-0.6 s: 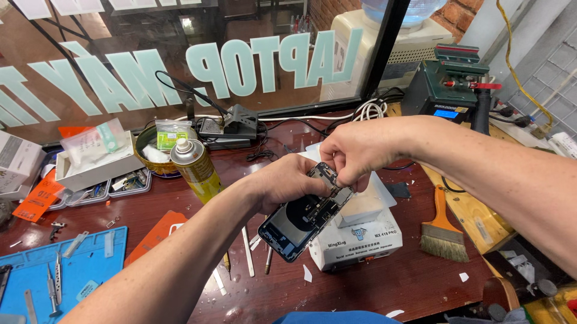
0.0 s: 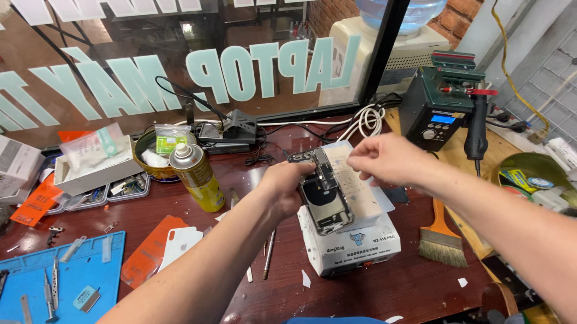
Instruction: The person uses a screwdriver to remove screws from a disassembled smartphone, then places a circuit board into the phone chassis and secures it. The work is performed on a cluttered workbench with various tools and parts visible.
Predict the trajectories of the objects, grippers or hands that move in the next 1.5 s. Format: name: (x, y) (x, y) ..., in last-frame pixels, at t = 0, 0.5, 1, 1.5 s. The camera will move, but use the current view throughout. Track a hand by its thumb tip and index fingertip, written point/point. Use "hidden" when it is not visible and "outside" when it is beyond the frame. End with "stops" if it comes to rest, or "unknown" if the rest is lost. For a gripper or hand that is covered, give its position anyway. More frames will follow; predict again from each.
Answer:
disassembled smartphone chassis: (321, 191) (328, 176) (338, 183) (339, 185)
left hand: (314, 164)/(318, 164) (324, 153)/(319, 152) (333, 160)/(324, 164) (326, 163)/(311, 166)
right hand: (347, 165)/(348, 162) (380, 196)/(384, 192) (381, 196)/(376, 194) (397, 168)/(398, 166)

